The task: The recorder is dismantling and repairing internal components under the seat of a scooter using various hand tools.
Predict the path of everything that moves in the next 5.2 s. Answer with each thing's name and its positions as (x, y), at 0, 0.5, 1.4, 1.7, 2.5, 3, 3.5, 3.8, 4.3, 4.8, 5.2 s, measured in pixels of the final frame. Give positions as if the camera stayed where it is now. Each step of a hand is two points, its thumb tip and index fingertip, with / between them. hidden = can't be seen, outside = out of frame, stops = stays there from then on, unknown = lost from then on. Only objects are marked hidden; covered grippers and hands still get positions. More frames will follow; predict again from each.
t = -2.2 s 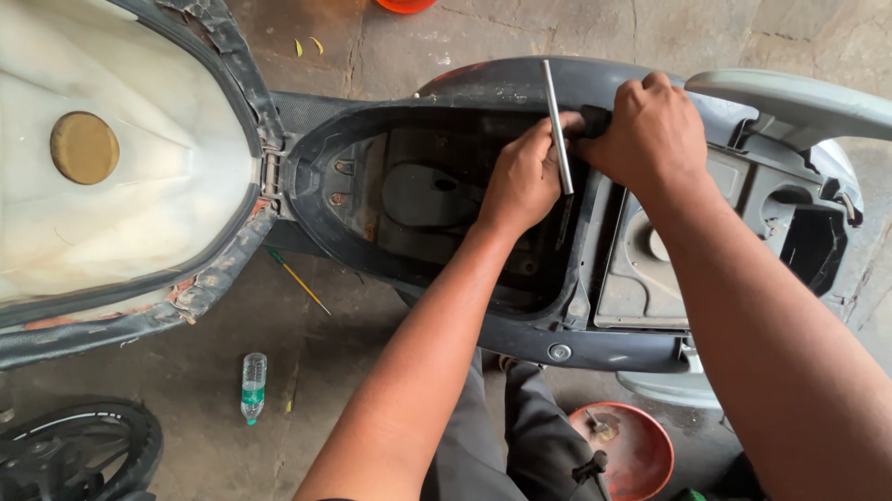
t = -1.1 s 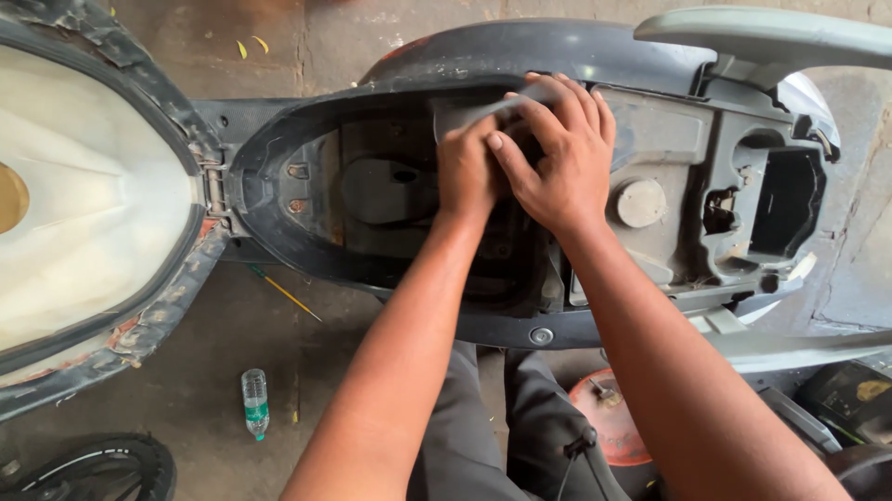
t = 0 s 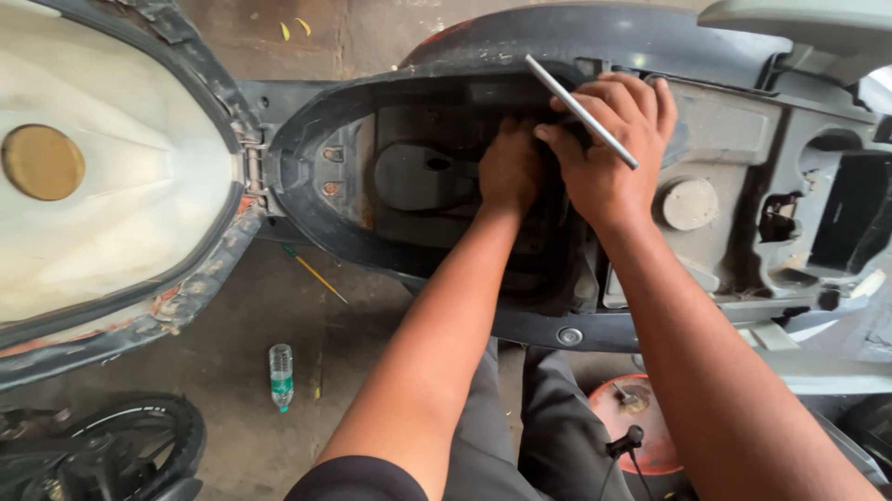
metal T-handle socket wrench: (580, 114) (572, 69) (598, 128) (593, 133) (589, 130) (655, 95) (637, 92) (634, 94) (640, 93) (637, 86) (633, 75)
left hand: (535, 139)/(534, 128) (542, 140)/(539, 135) (550, 140)/(540, 133) (551, 138)/(537, 136) (546, 141)/(534, 137) (538, 154)/(536, 129) (547, 143)/(535, 132) (539, 148)/(536, 125) (542, 140)/(532, 130) (537, 133)/(517, 130) (456, 125)/(449, 126)
right hand: (556, 126)/(560, 107) (553, 100)/(547, 85) (550, 124)/(549, 61) (546, 126)/(557, 67) (554, 122)/(555, 94) (600, 87)/(616, 85) (585, 91)/(599, 81) (582, 92)/(595, 83) (583, 92)/(595, 82) (585, 88)/(591, 81) (583, 83)/(591, 90)

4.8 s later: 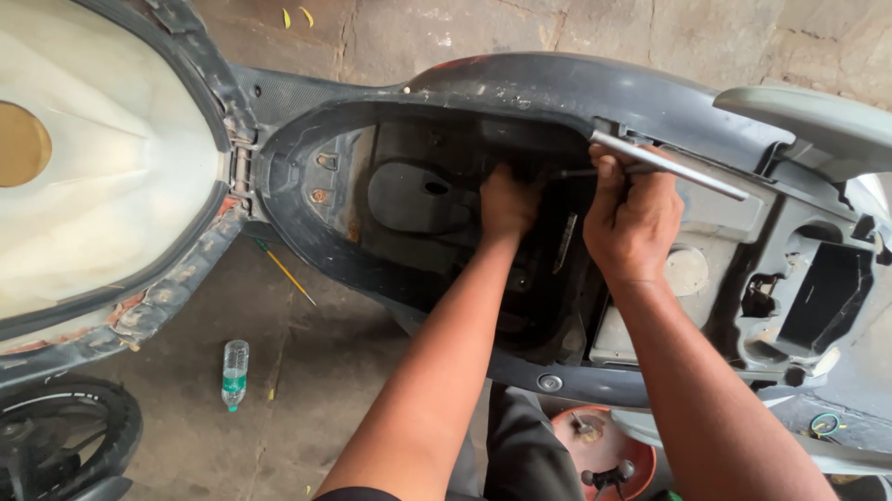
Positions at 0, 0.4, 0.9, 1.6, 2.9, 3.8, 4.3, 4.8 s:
metal T-handle socket wrench: (662, 164) (659, 152) (349, 168) (293, 154) (242, 168) (248, 174) (250, 177) (273, 170)
left hand: (545, 175)/(524, 168) (464, 153)/(456, 151) (331, 204)/(323, 196) (318, 212)/(276, 190) (250, 209)/(215, 171) (311, 174)/(317, 160) (287, 197)/(293, 174) (310, 185)/(305, 179)
right hand: (611, 155)/(618, 150) (608, 148)/(615, 156) (349, 157)/(336, 169) (278, 158)/(290, 176) (252, 147)/(262, 164) (265, 209)/(273, 200) (206, 235)/(207, 187) (249, 202)/(249, 163)

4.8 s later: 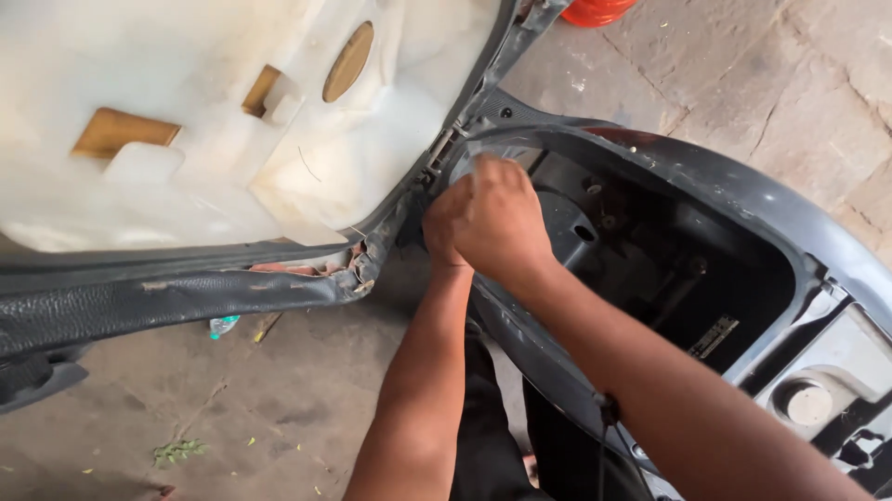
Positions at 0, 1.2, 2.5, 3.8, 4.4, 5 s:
metal T-handle socket wrench: (474, 170) (455, 197) (481, 173) (471, 177) (464, 184) (446, 192)
right hand: (460, 198)/(477, 161) (673, 308)/(678, 305) (677, 323)/(694, 327) stops

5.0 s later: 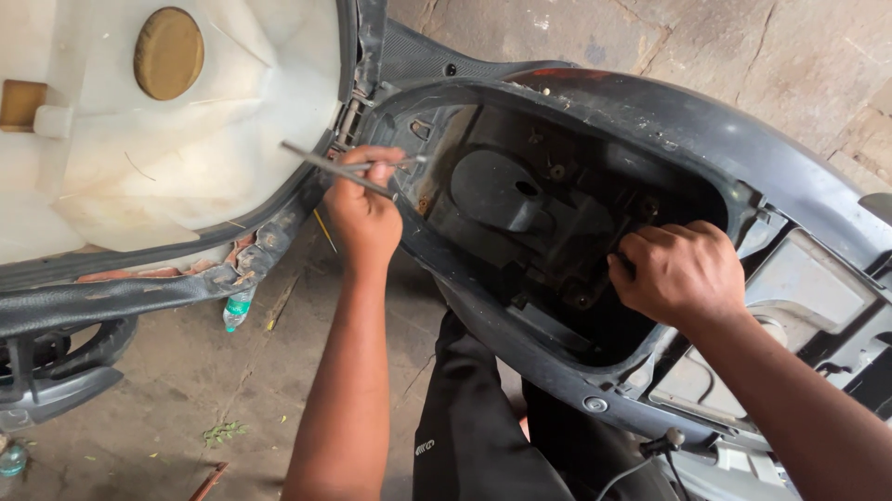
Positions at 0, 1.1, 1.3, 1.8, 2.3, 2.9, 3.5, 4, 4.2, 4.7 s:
metal T-handle socket wrench: (346, 171) (700, 293) (702, 294) (695, 306) (634, 275) (381, 120) (374, 118) (375, 124) (364, 133) (389, 142)
left hand: (388, 156)/(391, 151) (419, 156)/(420, 161) (413, 148)/(412, 155) (567, 217)/(569, 195) (658, 306)/(694, 279) (406, 111)/(412, 100) (392, 108)/(402, 95) (390, 115)/(400, 100) (387, 123)/(397, 106) (400, 124)/(407, 110)
right hand: (616, 258)/(640, 262) (623, 258)/(660, 271) (625, 258)/(666, 274) (620, 260)/(660, 275) (644, 286)/(653, 276) (612, 255)/(639, 234) (612, 253)/(640, 241) stops

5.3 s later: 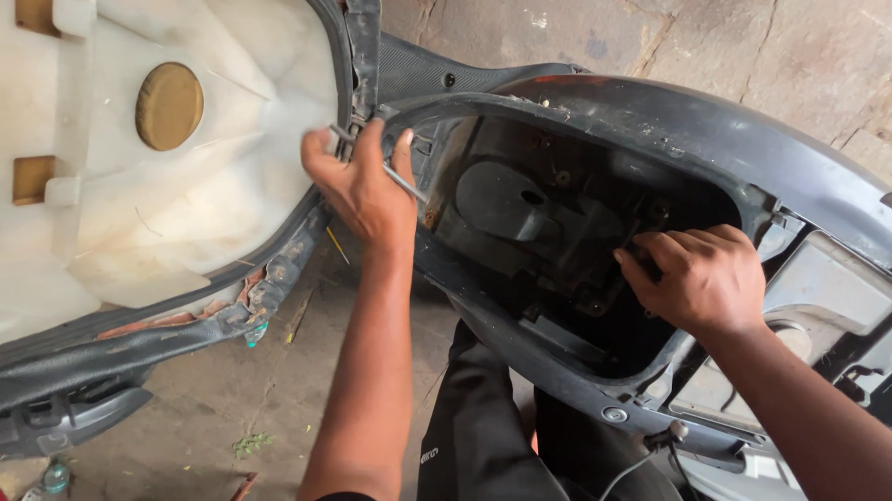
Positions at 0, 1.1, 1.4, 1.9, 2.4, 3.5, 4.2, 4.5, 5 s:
metal T-handle socket wrench: (382, 167) (422, 134) (377, 126) (348, 116) (400, 165) (386, 146) (399, 134) (385, 92) (393, 108)
left hand: (403, 137)/(361, 112) (438, 119)/(430, 174) (399, 97)/(391, 139) (378, 88)/(391, 122) (437, 196)/(413, 156) (416, 142)/(409, 132) stops
right hand: (621, 252)/(647, 251) (622, 247)/(644, 251) (626, 244)/(648, 253) (631, 240)/(651, 248) (530, 212)/(546, 184) (370, 140)/(424, 57) (372, 149)/(362, 89) (412, 178)/(410, 174) (410, 173)/(391, 176)

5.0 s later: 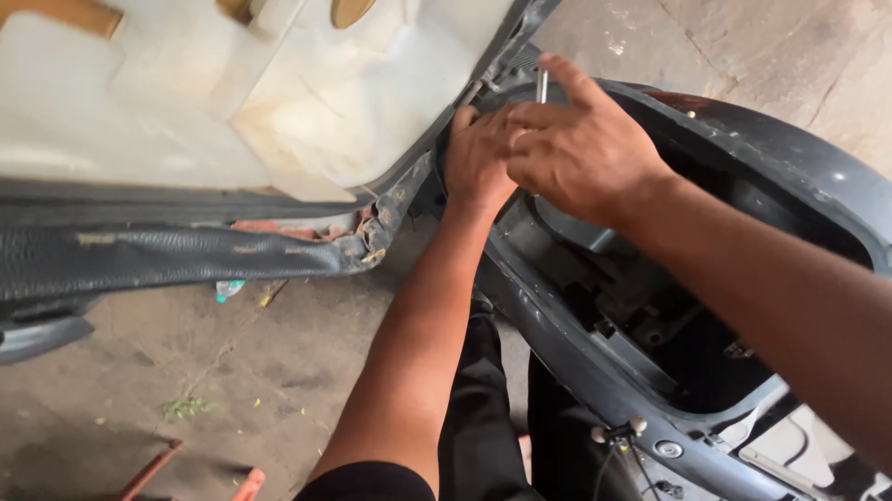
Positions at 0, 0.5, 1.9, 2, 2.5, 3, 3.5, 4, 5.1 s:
metal T-handle socket wrench: (541, 89) (536, 111) (540, 150) (538, 139) (514, 118) (509, 119) (495, 121) stops
left hand: (528, 132)/(526, 120) (530, 134)/(530, 128) (547, 150)/(551, 132) (549, 145)/(554, 127) (549, 119)/(551, 107) (547, 112)/(544, 97) (533, 115)/(534, 103) (521, 120)/(515, 116) (533, 122)/(521, 115)
right hand: (544, 161)/(518, 158) (534, 141)/(534, 134) (553, 180)/(547, 179) (571, 183)/(549, 168) (677, 336)/(703, 317) (687, 324)/(709, 336) (689, 321)/(710, 336) stops

